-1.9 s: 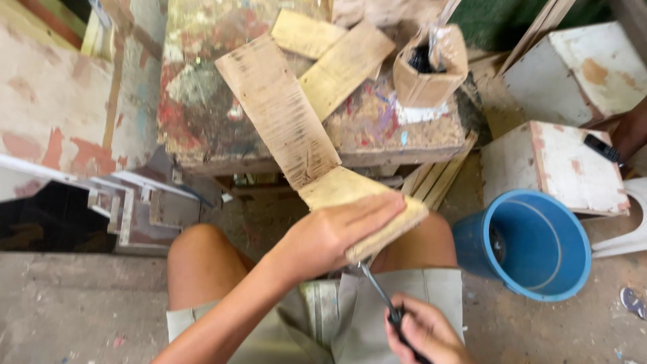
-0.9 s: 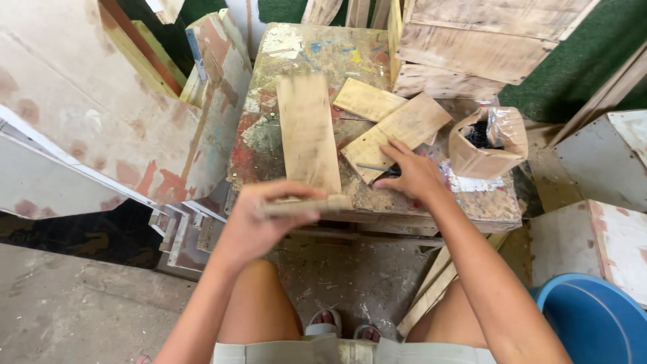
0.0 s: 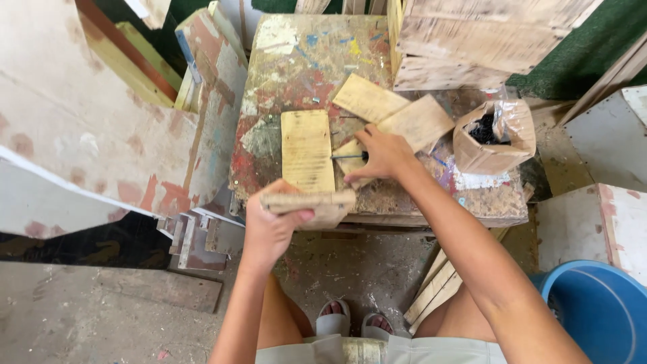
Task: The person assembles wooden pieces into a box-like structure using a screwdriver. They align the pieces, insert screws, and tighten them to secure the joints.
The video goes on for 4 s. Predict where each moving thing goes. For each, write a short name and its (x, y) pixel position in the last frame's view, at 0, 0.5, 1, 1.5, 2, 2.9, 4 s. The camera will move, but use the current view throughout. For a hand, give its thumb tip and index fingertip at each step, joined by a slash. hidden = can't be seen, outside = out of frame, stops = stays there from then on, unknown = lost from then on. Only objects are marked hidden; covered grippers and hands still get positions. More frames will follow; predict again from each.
black-handled screwdriver: (362, 156) (447, 111) (386, 56) (350, 74) (362, 215) (371, 196) (368, 196)
L-shaped assembly of two joined boards: (308, 182) (277, 146) (262, 135) (284, 166) (299, 180) (311, 182) (315, 184)
wide pale wooden plank with screw holes: (399, 136) (386, 91) outside outside outside (279, 25) (269, 4)
left hand: (317, 205)/(306, 203) (298, 220)/(289, 201) (300, 206)/(288, 198) (267, 124)/(275, 107) (274, 125)/(276, 102) (277, 137)/(281, 117) (277, 130)/(277, 107)
right hand: (346, 181)/(356, 138) (412, 129)/(418, 110) (418, 123)/(345, 82) (305, 96)/(309, 82) (316, 214)/(336, 182) (326, 187)/(343, 179) (330, 189)/(345, 179)

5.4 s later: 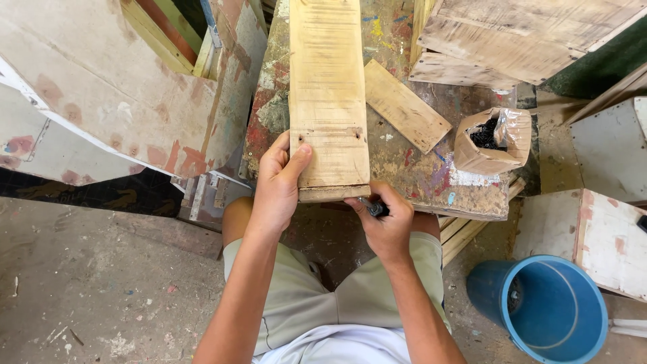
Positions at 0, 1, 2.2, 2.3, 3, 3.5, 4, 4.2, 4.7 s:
black-handled screwdriver: (375, 208) (377, 203) (391, 114) (386, 117) (382, 116) (380, 128) (401, 135) (403, 133) (410, 138)
wide pale wooden plank with screw holes: (328, 89) (333, 84) (337, 79) (331, 78) (323, 78) (324, 83) (326, 78) stops
left hand: (307, 146)/(309, 124) (313, 151)/(314, 120) (310, 133)/(312, 113) (307, 138)/(308, 117) (304, 142)/(303, 118) (303, 144)/(304, 120) (307, 143)/(305, 117) stops
right hand: (342, 197)/(360, 193) (344, 195)/(363, 193) (357, 114)/(359, 110) (351, 116)/(351, 110) (348, 117)/(350, 104) (359, 123)/(354, 112) (390, 129)/(378, 120) (395, 126)/(381, 121) (409, 130)/(399, 123)

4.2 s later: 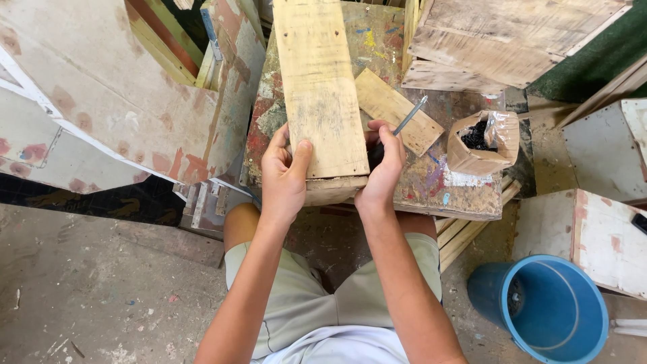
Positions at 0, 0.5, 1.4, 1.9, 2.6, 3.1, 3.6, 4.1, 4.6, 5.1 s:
black-handled screwdriver: (394, 134) (402, 139) (410, 145) (424, 229) (384, 242) (382, 243) (379, 244) (382, 244) stops
right hand: (386, 129)/(374, 124) (400, 132)/(390, 126) (404, 147)/(418, 145) (416, 242)/(430, 221) (380, 256)/(392, 241) (379, 258)/(390, 244) (376, 261)/(387, 245) (380, 260)/(391, 244) (378, 259)/(389, 243) (382, 257)/(394, 241)

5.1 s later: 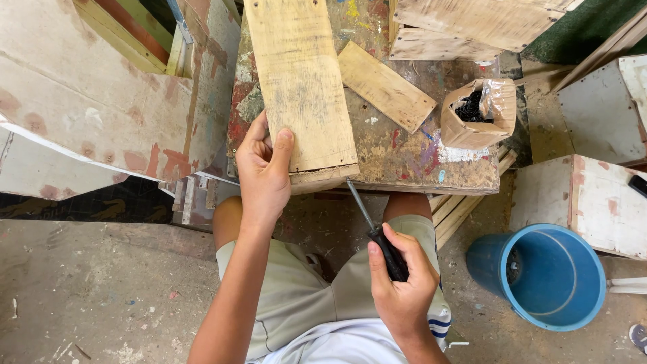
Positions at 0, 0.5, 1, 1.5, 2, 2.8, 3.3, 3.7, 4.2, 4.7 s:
black-handled screwdriver: (374, 232) (375, 232) (371, 232) (371, 231) (375, 231) (376, 219) (376, 223) (384, 221) (383, 228) (388, 225)
L-shaped assembly of two joined boards: (323, 179) (325, 178) (327, 177) (330, 175) (330, 176) (332, 170) (335, 170) stops
left hand: (288, 134)/(281, 106) (290, 133)/(283, 104) (291, 131)/(288, 104) (294, 131)/(288, 105) (297, 132)/(293, 106) (298, 129)/(295, 101) (300, 131)/(295, 102) (302, 135)/(298, 109) stops
right hand: (372, 248)/(384, 231) (372, 250)/(383, 231) (366, 250)/(386, 233) (364, 249)/(377, 240) (371, 248)/(385, 241) (372, 236)/(370, 224) (371, 236)/(362, 232) (378, 229)/(385, 216) (385, 257)/(376, 222) (386, 240)/(401, 225)

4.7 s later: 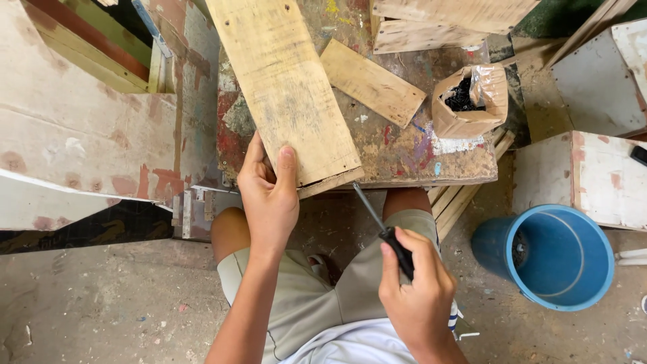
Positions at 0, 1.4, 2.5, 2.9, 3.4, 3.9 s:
right hand: (386, 248)/(400, 232) (385, 246)/(385, 231) (381, 245)/(388, 230) (383, 244)/(389, 234) (375, 250)/(374, 246) (392, 230)/(364, 246)

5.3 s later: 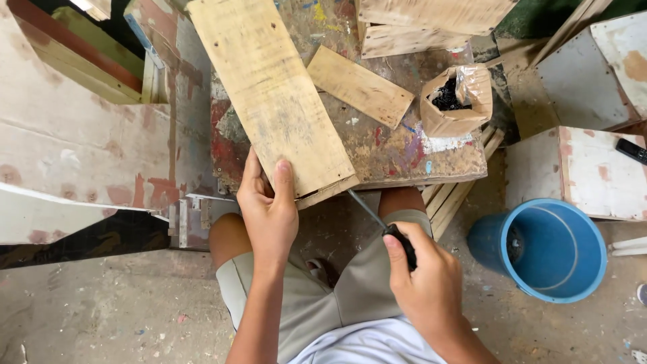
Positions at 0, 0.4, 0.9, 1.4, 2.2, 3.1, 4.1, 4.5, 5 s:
black-handled screwdriver: (388, 230) (381, 238) (381, 235) (381, 235) (385, 233) (380, 240) (373, 246) (387, 252) (388, 247)
L-shaped assembly of two joined boards: (328, 192) (331, 189) (330, 193) (325, 193) (326, 195) (325, 194) (318, 197) (332, 211) (339, 190)
wide pale wooden plank with screw holes: (271, 95) (271, 92) (269, 97) (266, 102) (268, 99) (266, 97) (263, 96) (264, 106) (243, 119)
left hand: (285, 165)/(272, 136) (285, 162)/(277, 134) (284, 164)/(275, 137) (281, 166)/(266, 139) (282, 168)/(267, 141) (281, 167)/(264, 141) (277, 169)/(263, 142) (291, 186)/(283, 159) (297, 180)/(274, 150)
right hand: (390, 242)/(393, 230) (390, 236)/(371, 248) (378, 249)/(379, 234) (378, 250)/(381, 244) (383, 249)/(387, 237) (387, 251)/(384, 248) (386, 259)/(369, 250) (384, 267)/(378, 256) (366, 264)/(375, 254)

